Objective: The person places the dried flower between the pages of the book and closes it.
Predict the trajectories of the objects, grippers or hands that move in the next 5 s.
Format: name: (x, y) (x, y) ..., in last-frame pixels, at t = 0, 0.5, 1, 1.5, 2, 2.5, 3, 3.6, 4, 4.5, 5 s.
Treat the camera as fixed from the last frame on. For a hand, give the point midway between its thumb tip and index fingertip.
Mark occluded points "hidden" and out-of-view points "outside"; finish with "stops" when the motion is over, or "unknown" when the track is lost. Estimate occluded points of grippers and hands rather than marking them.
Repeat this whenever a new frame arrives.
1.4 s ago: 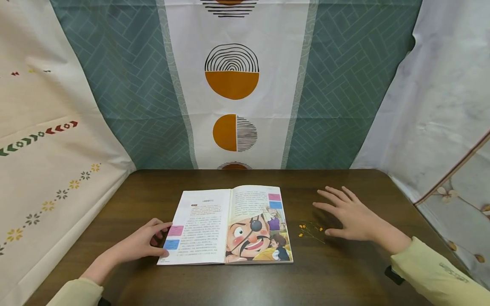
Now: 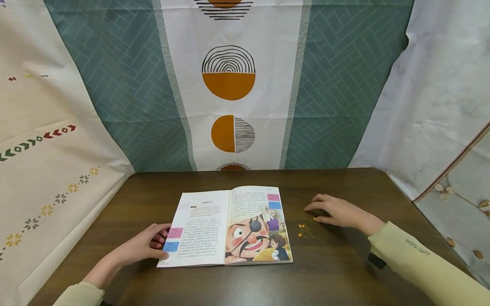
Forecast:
dried yellow flower sprig: (315, 219) (313, 219) hidden hidden hidden (309, 210) (311, 212) (310, 212) (307, 220) (308, 223) (310, 227)
right hand: (310, 217) (309, 222) (307, 222) (306, 219) (308, 220) (313, 220) (320, 223) stops

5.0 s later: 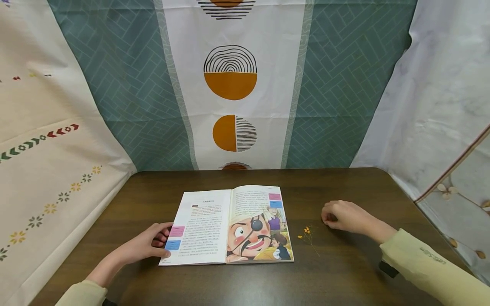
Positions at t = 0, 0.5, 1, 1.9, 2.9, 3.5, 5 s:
dried yellow flower sprig: (311, 226) (310, 220) (311, 215) (309, 222) (302, 209) (277, 192) (209, 199)
right hand: (324, 225) (324, 226) (323, 223) (321, 219) (313, 208) (285, 194) (218, 196)

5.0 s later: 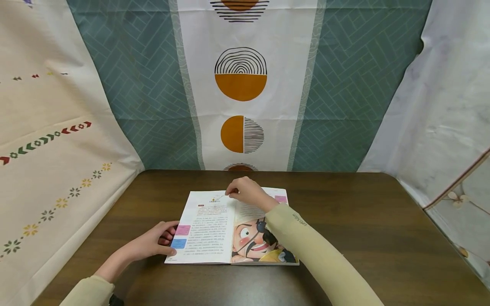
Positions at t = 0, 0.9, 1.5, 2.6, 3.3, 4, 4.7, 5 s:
dried yellow flower sprig: (216, 199) (206, 208) stops
right hand: (225, 196) (210, 206) (210, 207) (241, 190) (264, 187) (271, 190) (278, 193) (275, 193)

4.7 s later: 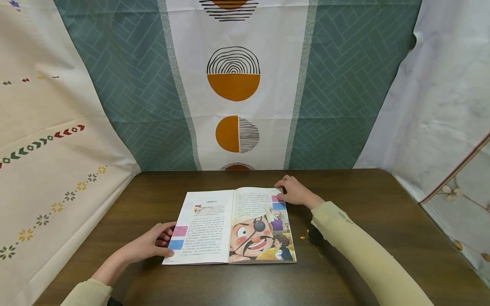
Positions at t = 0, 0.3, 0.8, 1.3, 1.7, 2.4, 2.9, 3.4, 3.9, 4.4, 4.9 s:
right hand: (274, 192) (271, 193) (270, 207) (266, 236) (266, 250) (269, 247) (279, 246) (284, 237) (284, 227) (282, 217) (269, 208)

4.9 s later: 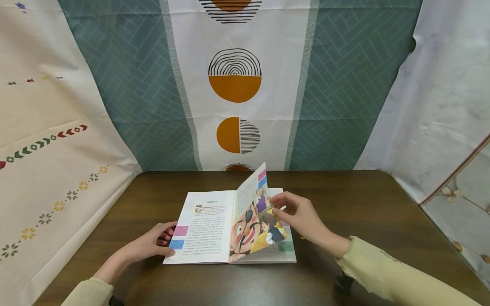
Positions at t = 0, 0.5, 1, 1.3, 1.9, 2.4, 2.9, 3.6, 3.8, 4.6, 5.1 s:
right hand: (269, 208) (240, 196) (233, 198) (225, 200) (207, 192) (200, 185) (189, 192) (185, 204) (185, 207) (186, 211) (187, 212)

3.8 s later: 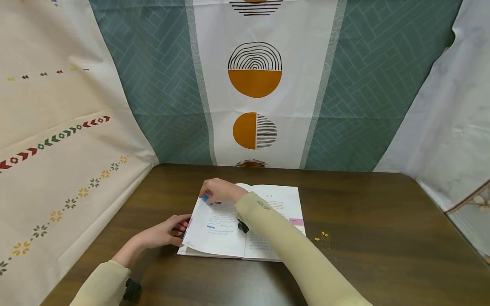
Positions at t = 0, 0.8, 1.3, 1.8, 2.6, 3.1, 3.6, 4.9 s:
left hand: (186, 230) (189, 229) (190, 231) (189, 231) (189, 232) (194, 231) (205, 237) (211, 245)
right hand: (200, 201) (200, 205) (202, 206) (209, 203) (264, 204) (300, 209) (320, 218) (332, 257)

